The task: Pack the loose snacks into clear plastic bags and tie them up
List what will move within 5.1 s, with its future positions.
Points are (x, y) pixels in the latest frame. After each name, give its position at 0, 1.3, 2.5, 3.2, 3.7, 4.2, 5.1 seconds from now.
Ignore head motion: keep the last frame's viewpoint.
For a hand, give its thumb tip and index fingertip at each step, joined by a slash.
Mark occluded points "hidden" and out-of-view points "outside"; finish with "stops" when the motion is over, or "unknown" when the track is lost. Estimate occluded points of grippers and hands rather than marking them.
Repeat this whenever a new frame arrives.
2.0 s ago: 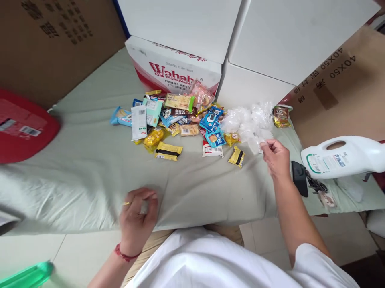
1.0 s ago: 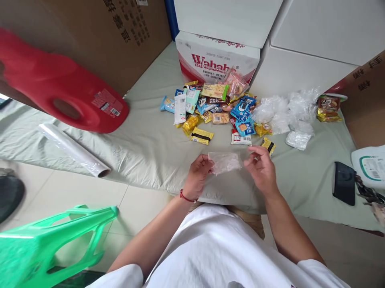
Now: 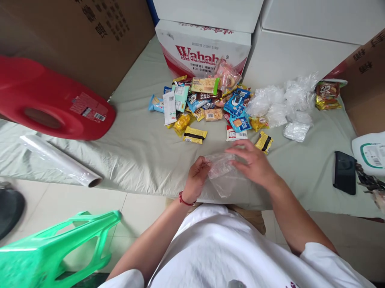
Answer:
clear plastic wrap sheet: (221, 170) (223, 161) (216, 179) (228, 162) (204, 169) (218, 168) (216, 174)
left hand: (213, 163)/(209, 168) (207, 190)/(210, 188) (180, 189)/(178, 192) (206, 154)/(194, 141) (172, 166)/(162, 157) (215, 170)/(216, 167) (183, 186)/(201, 166)
right hand: (231, 159)/(226, 154) (250, 137)/(253, 138) (242, 181)/(233, 182) (208, 176)/(198, 168) (213, 184)/(192, 184) unknown

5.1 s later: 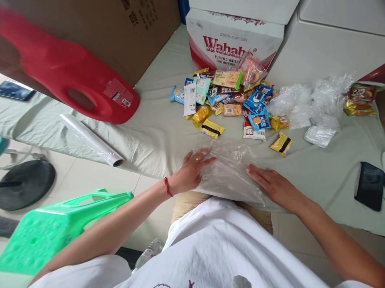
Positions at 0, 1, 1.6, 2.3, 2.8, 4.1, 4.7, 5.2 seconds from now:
clear plastic wrap sheet: (230, 170) (241, 163) (248, 165) (242, 163) (247, 159) (235, 168) stops
orange cracker packet: (232, 110) (232, 110) (232, 110) (232, 110) (232, 110) (231, 157) (234, 159) (234, 160)
left hand: (197, 176)/(216, 159) (206, 174)/(216, 155) (216, 160)/(220, 145) (209, 137)/(206, 137) (229, 161)/(231, 153) (216, 152)/(219, 140) (215, 154)/(216, 141) (215, 154)/(214, 142)
right hand: (268, 182)/(245, 172) (275, 145)/(269, 138) (212, 190)/(203, 182) (216, 191)/(204, 187) (231, 177)/(219, 168) (229, 165)/(228, 149) (250, 140)/(247, 130) (236, 167)/(235, 154)

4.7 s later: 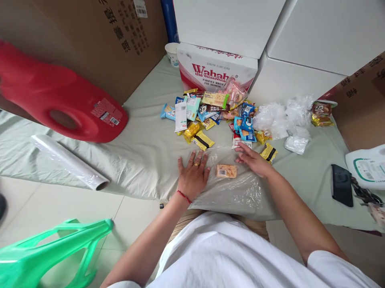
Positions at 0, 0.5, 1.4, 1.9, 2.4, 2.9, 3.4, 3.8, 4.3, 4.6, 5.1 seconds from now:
clear plastic wrap sheet: (232, 180) (232, 180) (232, 180) (232, 180) (232, 180) (232, 180) (227, 174) (225, 162) (225, 163) (228, 163) (222, 162)
yellow snack packet with black stripe: (203, 141) (203, 141) (203, 141) (224, 130) (226, 166) (224, 167) (224, 166) (224, 166) (224, 166) (225, 164) (221, 161)
left hand: (208, 167)/(208, 155) (208, 167)/(207, 155) (206, 167)/(208, 155) (208, 167)/(208, 154) (207, 166)/(206, 153) (195, 171)/(198, 160) (191, 196)/(198, 198) (198, 157)/(194, 158) unknown
right hand: (240, 152)/(236, 142) (229, 178)/(227, 166) (218, 152)/(217, 148) (222, 135)/(221, 127) (224, 171)/(222, 156) (234, 181)/(229, 170) (252, 200)/(246, 202) (252, 163)/(250, 167) (243, 142)/(239, 137) (223, 146)/(224, 146) (225, 171)/(215, 160)

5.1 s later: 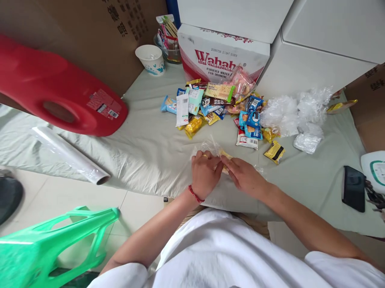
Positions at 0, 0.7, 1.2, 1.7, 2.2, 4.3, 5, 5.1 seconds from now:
clear plastic wrap sheet: (225, 160) (223, 161) (235, 165) (225, 160) (224, 162) (337, 106) stops
clear plastic wrap sheet: (307, 143) (307, 143) (307, 143) (307, 143) (307, 143) (306, 142) (260, 135) (270, 134)
small wad of clear plastic: hidden hidden hidden hidden hidden hidden (226, 143) (230, 132)
left hand: (220, 161)/(221, 165) (210, 155)/(206, 158) (222, 165)/(227, 158) (222, 169)/(226, 167) (222, 163)/(221, 160) unknown
right hand: (228, 170)/(217, 158) (229, 172)/(211, 169) (250, 163)/(247, 157) (231, 157)/(232, 160) (232, 159)/(228, 164) (309, 142)/(306, 143) (260, 138)/(260, 138) (264, 139)/(269, 140)

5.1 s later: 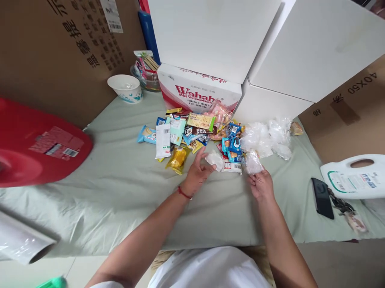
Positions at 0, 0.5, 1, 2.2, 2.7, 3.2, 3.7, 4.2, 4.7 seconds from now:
clear plastic wrap sheet: (253, 163) (226, 170) (242, 181) (242, 193) (227, 186) (232, 189) (229, 189) (232, 193) (228, 196)
left hand: (215, 165)/(208, 153) (215, 168)/(212, 173) (223, 193)/(223, 193) (225, 190)/(225, 191) (217, 189)/(214, 192) (206, 194)/(199, 196) (199, 189)/(198, 187) (207, 179)/(203, 183) (196, 193)/(194, 197)
right hand: (248, 167)/(252, 166) (239, 170)/(241, 171) (262, 178)/(262, 179) (250, 189)/(246, 188) (237, 186)/(236, 180) (260, 185)/(260, 181) (219, 194)/(211, 194) (238, 212)/(233, 209) (244, 195)/(239, 192)

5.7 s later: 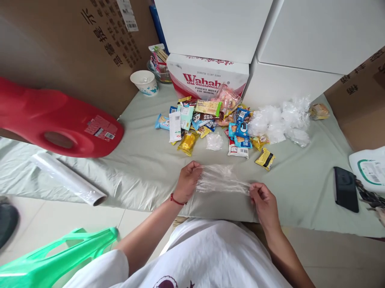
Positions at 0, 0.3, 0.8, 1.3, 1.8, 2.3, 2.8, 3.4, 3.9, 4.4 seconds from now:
clear plastic wrap sheet: (221, 180) (222, 180) (206, 187) (221, 188) (211, 187) (226, 185) (216, 180) (218, 187) (217, 186) (224, 178)
left hand: (206, 167)/(201, 171) (204, 170)/(204, 180) (177, 182)/(172, 183) (208, 187)/(207, 180) (177, 171)/(173, 169) (210, 180)/(214, 179) (205, 188)/(202, 186) (188, 187)/(185, 186) (179, 186)/(176, 182) (206, 158)/(210, 160)
right hand: (250, 186)/(248, 189) (243, 191)/(247, 176) (226, 162)/(227, 167) (230, 163)/(233, 167) (223, 160)/(225, 164) (216, 151)/(214, 150) (218, 185)/(211, 181) (212, 181)/(203, 175) (195, 168)/(192, 156) (188, 180)/(182, 171)

